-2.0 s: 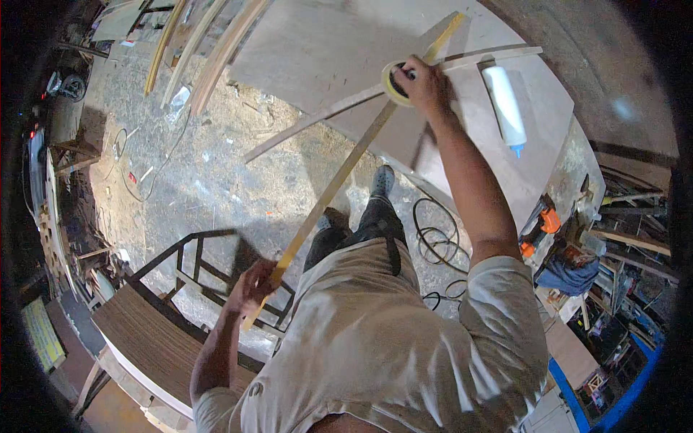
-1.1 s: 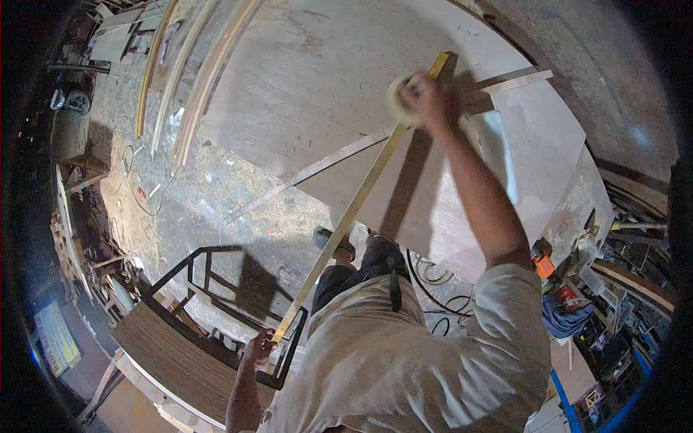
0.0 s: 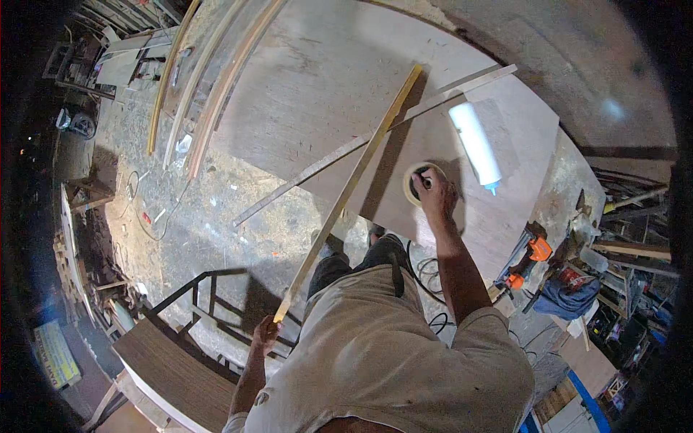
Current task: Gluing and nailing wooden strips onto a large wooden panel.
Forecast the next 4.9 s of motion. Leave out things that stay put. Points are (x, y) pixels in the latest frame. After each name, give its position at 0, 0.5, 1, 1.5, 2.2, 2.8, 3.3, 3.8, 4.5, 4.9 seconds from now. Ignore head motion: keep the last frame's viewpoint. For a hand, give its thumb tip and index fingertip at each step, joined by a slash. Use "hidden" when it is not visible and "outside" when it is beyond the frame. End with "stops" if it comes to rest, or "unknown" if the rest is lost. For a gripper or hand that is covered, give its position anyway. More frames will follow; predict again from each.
long wooden strip with yellow face: (349, 189) (361, 209) (348, 258) (337, 258) (341, 257) (155, 132) (135, 172) (85, 243) (84, 282) (89, 279)
left hand: (281, 324)/(278, 322) (253, 295)/(254, 289) (241, 284)/(243, 273) (239, 280)/(242, 270) (248, 279)/(248, 272) (211, 247)/(217, 224) (196, 255)/(189, 225) (97, 310)/(78, 278) (90, 311)/(83, 293) (94, 279)/(89, 274)
right hand: (409, 181)/(420, 178) (497, 121)/(504, 110) (535, 336)/(586, 295) outside/(516, 412) (648, 308)/(598, 253) (331, 234)/(330, 211) (259, 263)/(263, 235) (239, 277)/(241, 264) (217, 301)/(225, 290) (234, 285)/(229, 257)

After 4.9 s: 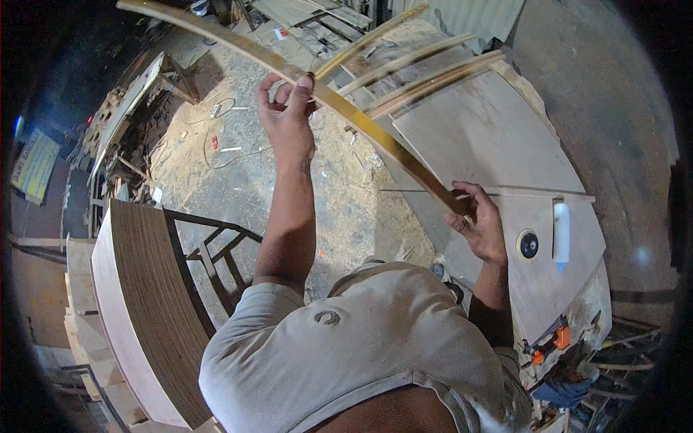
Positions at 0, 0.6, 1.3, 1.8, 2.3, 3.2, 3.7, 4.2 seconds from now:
long wooden strip with yellow face: (295, 76) (321, 119) (338, 131) (303, 113) (274, 106) (263, 99) stops
left hand: (306, 81)/(284, 76) (298, 98)/(269, 105) (298, 111)/(276, 118) (280, 113)/(287, 110) (298, 120)/(292, 112) (310, 119)/(301, 111) (309, 124)/(305, 109) (312, 127)/(314, 102)
right hand: (451, 208)/(454, 188) (469, 198)/(475, 182) (467, 189)/(481, 167) (494, 189)/(504, 173) (491, 196)/(496, 181) (479, 191)/(485, 180) (477, 194)/(485, 183) (475, 199)/(484, 192)

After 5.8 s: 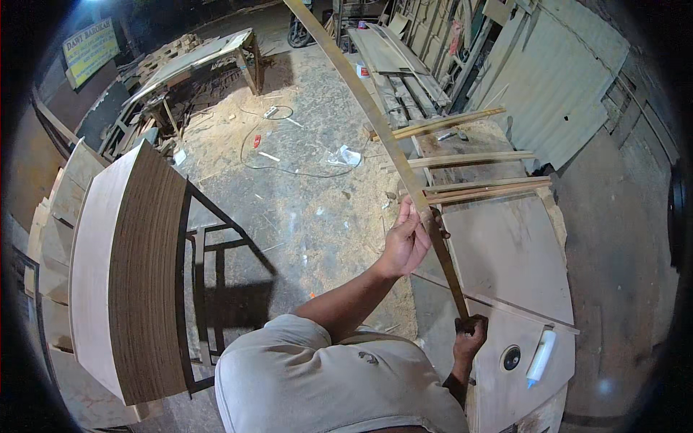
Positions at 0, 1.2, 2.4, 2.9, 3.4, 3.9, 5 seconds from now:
long wooden strip with yellow face: (395, 155) (370, 134) (400, 215) (455, 222) (528, 214) (540, 281) (508, 299)
round black and yellow sanding disc: (511, 357) (511, 357) (511, 357) (511, 357) (511, 357) (503, 353) (498, 401)
left hand: (412, 207)/(420, 191) (390, 209)/(398, 194) (380, 196)/(386, 195) (430, 201)/(442, 200) (530, 216)/(529, 206) (496, 279)/(492, 274) (493, 296)/(497, 290)
right hand: (458, 320)/(467, 323) (438, 318)/(447, 320) (459, 333)/(475, 333) (490, 339)/(499, 344) (495, 351)/(506, 347) (499, 354)/(511, 352) (497, 404)/(503, 404)

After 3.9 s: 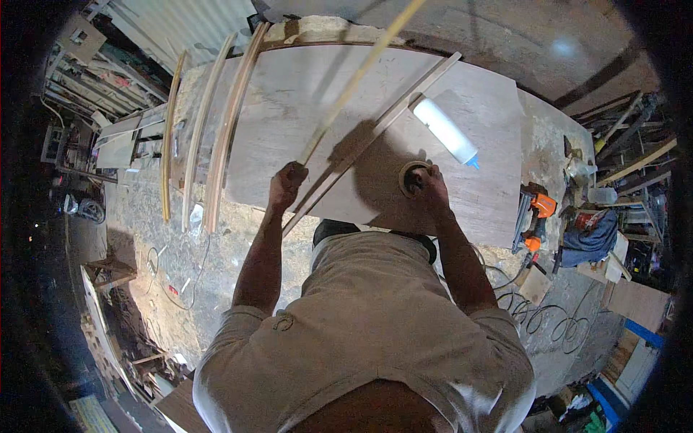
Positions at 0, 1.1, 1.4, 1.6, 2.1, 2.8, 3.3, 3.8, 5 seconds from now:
long wooden strip with yellow face: (341, 101) (348, 148) (343, 148) (343, 146) (351, 140) (354, 134) (325, 118) (267, 134) (249, 211)
thin pale wooden strip: (363, 143) (363, 143) (363, 143) (363, 143) (363, 143) (352, 130) (312, 118) (261, 135) (246, 208)
round black and yellow sanding disc: (414, 180) (475, 207) (478, 210) (475, 208) (483, 212) stops
white glue bottle with blue cap: (445, 131) (445, 131) (445, 131) (445, 131) (445, 131) (445, 131) (447, 129) (578, 170) (576, 194)
dark blue cloth: (589, 238) (589, 238) (589, 238) (589, 238) (589, 238) (589, 238) (589, 238) (589, 238) (622, 243)
left hand: (305, 171)/(301, 170) (334, 169)/(330, 159) (328, 168)/(323, 158) (328, 169)/(325, 156) (327, 177)/(321, 170) (337, 168)/(329, 158) (303, 180)/(296, 173) (262, 212)/(258, 206) (250, 224)/(247, 216)
right hand: (412, 185)/(418, 167) (478, 210)/(484, 201) (480, 212)/(487, 204) (479, 211)/(485, 202) (484, 213)/(492, 206) (589, 218)/(591, 221) (449, 156)/(459, 132) (575, 163)/(588, 156) (634, 267)/(635, 277)

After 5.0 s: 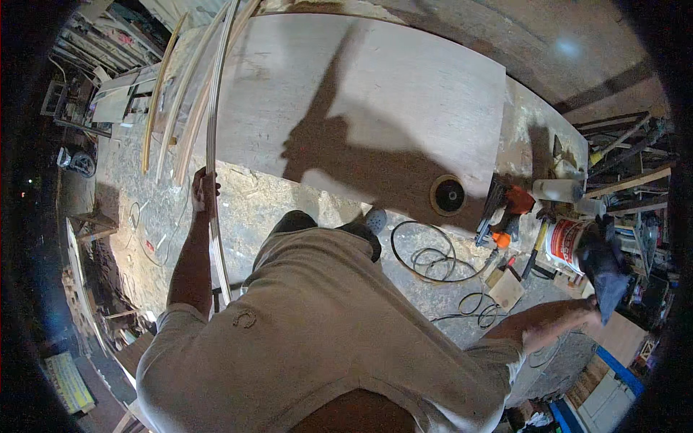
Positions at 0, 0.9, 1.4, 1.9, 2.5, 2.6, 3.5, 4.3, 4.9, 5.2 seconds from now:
long wooden strip with yellow face: (210, 162) (82, 268) (71, 276) (75, 270) (67, 206) (79, 184) (267, 116) (228, 87) (229, 107) (224, 112)
thin pale wooden strip: (213, 162) (77, 273) (67, 280) (70, 272) (62, 217) (73, 197) (272, 121) (233, 91) (235, 111) (231, 116)
round black and yellow sanding disc: (448, 195) (448, 195) (448, 195) (448, 195) (448, 195) (448, 195) (448, 195) (441, 186) (538, 214) (544, 219)
dark blue cloth: (604, 265) (203, 316) (462, 101) (196, 173) (241, 190) (342, 189) (434, 132) (357, 171) (357, 171) (349, 168)
left hand: (208, 175)/(209, 168) (109, 299)/(107, 286) (99, 301)/(96, 288) (100, 295)/(92, 284) (98, 240)/(89, 221) (106, 221)/(100, 200) (260, 145)/(254, 123) (225, 146)/(218, 127) (228, 156)/(217, 133) (222, 169)/(211, 148)
right hand: (613, 295)/(612, 306) (189, 307)/(181, 309) (465, 102)/(475, 95) (224, 192)/(218, 188) (285, 206)/(274, 196) (357, 241)/(354, 223) (418, 178)/(421, 166) (440, 194)/(448, 181) (525, 210)/(535, 205) (362, 169)/(367, 145)

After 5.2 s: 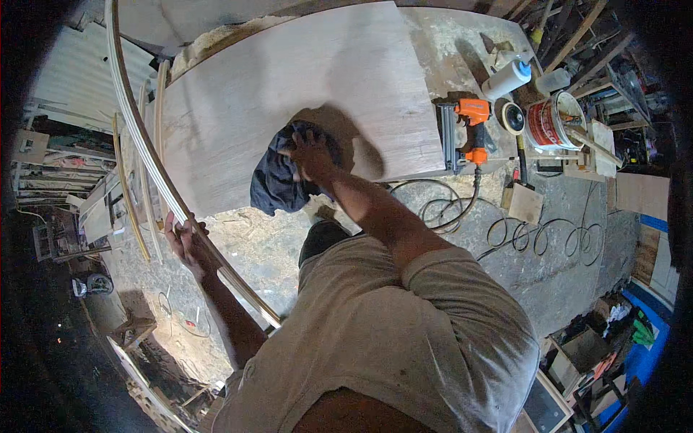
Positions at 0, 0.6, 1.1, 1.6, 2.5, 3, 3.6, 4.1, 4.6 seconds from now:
long wooden strip with yellow face: (162, 182) (176, 229) (157, 301) (109, 231) (268, 116) (278, 158) (278, 129) stops
thin pale wooden strip: (166, 182) (180, 226) (161, 295) (107, 231) (274, 117) (281, 164) (286, 140) stops
white glue bottle with blue cap: (507, 79) (507, 79) (507, 79) (507, 79) (507, 79) (494, 74) (536, 25) (180, 71) (128, 181)
dark blue cloth: (290, 168) (580, 230) (236, 313) (337, 96) (595, 110) (562, 115) (562, 115) (562, 115) hidden
left hand: (185, 224)/(173, 214) (173, 272)/(165, 263) (177, 350)/(163, 344) (152, 295)/(141, 281) (253, 148)/(250, 136) (236, 179)/(232, 166) (245, 203)/(239, 203) (271, 229)/(277, 235) (294, 267)/(306, 267)
right hand: (301, 162)/(292, 141) (553, 189)/(563, 186) (228, 290)/(222, 293) (343, 123)/(346, 110) (594, 133)/(599, 132) (496, 61)/(506, 52) (560, 75)/(573, 57) (228, 66)/(239, 23) (136, 188)/(129, 160)

